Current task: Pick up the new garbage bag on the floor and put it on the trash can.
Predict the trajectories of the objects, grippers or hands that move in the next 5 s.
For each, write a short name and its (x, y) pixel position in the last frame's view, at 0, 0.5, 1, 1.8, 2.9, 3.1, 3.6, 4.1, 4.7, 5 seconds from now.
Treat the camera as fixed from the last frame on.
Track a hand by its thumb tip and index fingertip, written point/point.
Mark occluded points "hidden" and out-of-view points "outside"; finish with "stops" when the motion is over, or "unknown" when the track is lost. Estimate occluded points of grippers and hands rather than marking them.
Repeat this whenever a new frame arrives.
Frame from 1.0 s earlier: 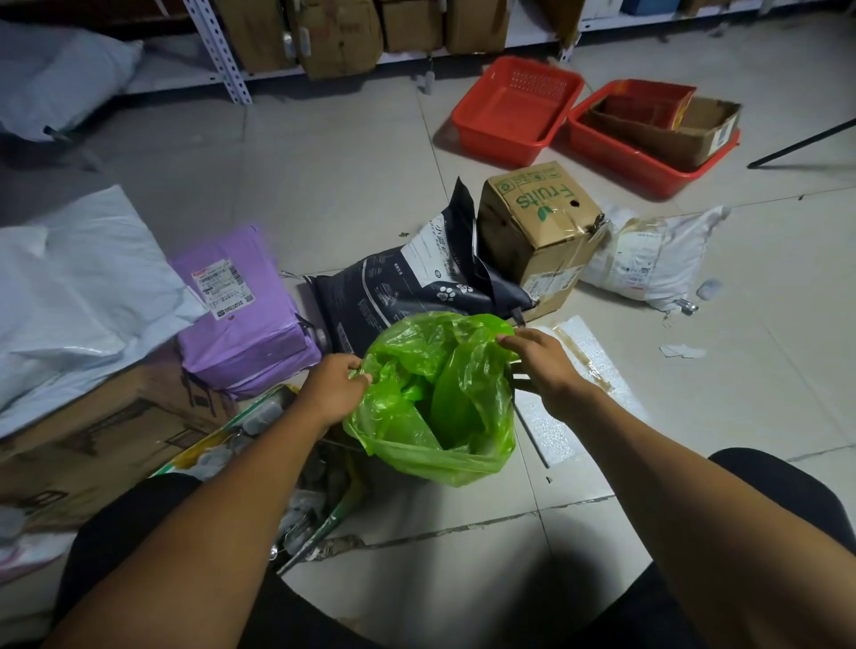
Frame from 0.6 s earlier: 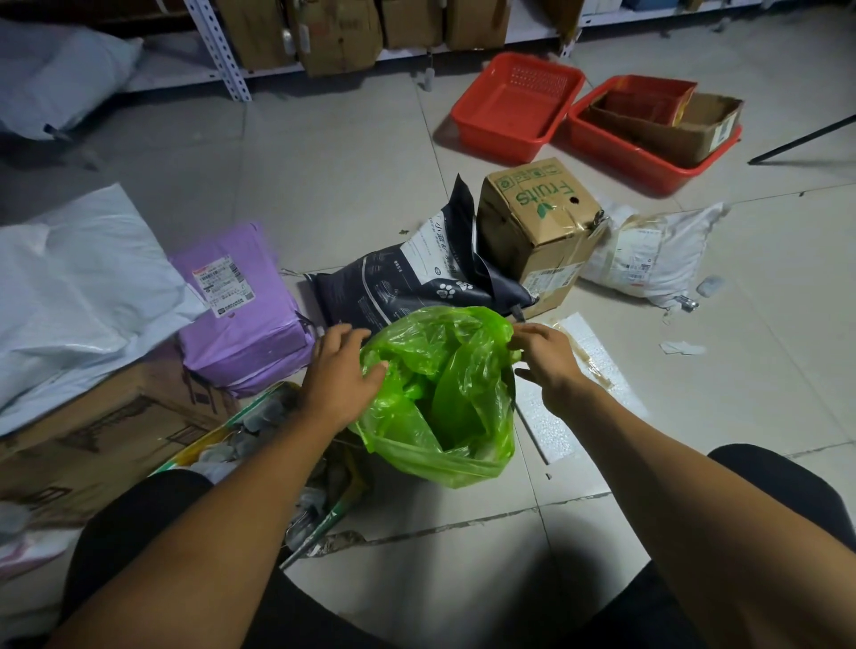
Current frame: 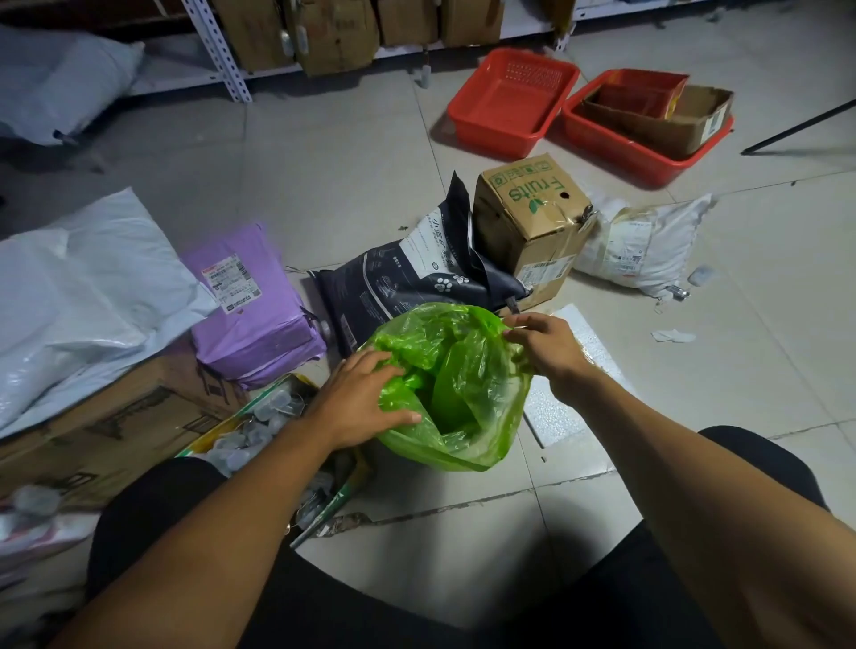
green plastic garbage bag: (447, 384) (441, 381) (435, 383) (433, 383) (425, 427) (429, 428) (446, 417) (451, 424) (449, 428) (444, 425)
left hand: (422, 417)/(403, 366) (370, 433)/(377, 356) (363, 407)/(365, 354) (376, 395)/(369, 335) (370, 409)/(378, 380) (373, 407)/(379, 376) (375, 405)/(383, 374) (378, 410)/(382, 373) (380, 409)/(386, 383) (396, 397)/(384, 363)
right hand: (507, 336)/(500, 328) (522, 377)/(515, 354) (507, 364)/(498, 369) (479, 338)/(504, 310) (444, 370)/(449, 339) (410, 417)/(401, 397) (427, 470)/(413, 409) (413, 438)/(417, 433) (406, 450)/(406, 429) (427, 431)/(418, 406)

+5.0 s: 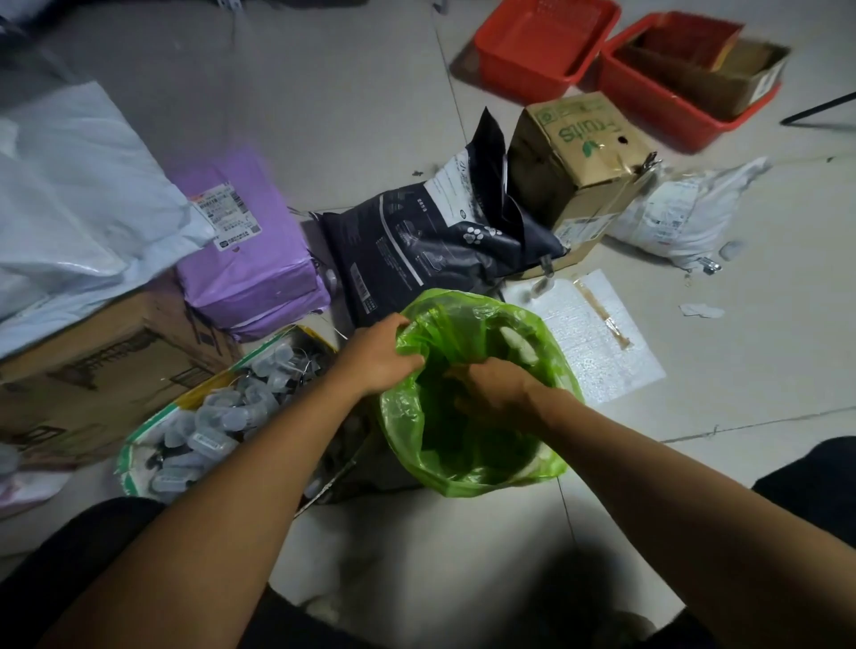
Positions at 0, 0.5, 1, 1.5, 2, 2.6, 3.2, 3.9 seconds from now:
green plastic garbage bag: (477, 392) (475, 387) (486, 388) (482, 384) (469, 385) (469, 341) stops
left hand: (428, 357)/(411, 318) (396, 380)/(398, 348) (399, 378)/(404, 353) (413, 361)/(408, 323) (411, 374)/(405, 350) (404, 349)/(398, 337) (447, 424)/(381, 329) (384, 337)/(386, 318)
right hand: (456, 397)/(444, 369) (441, 409)/(443, 387) (475, 459)/(476, 451) (460, 371)/(451, 358) (527, 356)/(530, 341) (514, 374)/(534, 346) (528, 410)/(518, 357) (564, 358)/(555, 326)

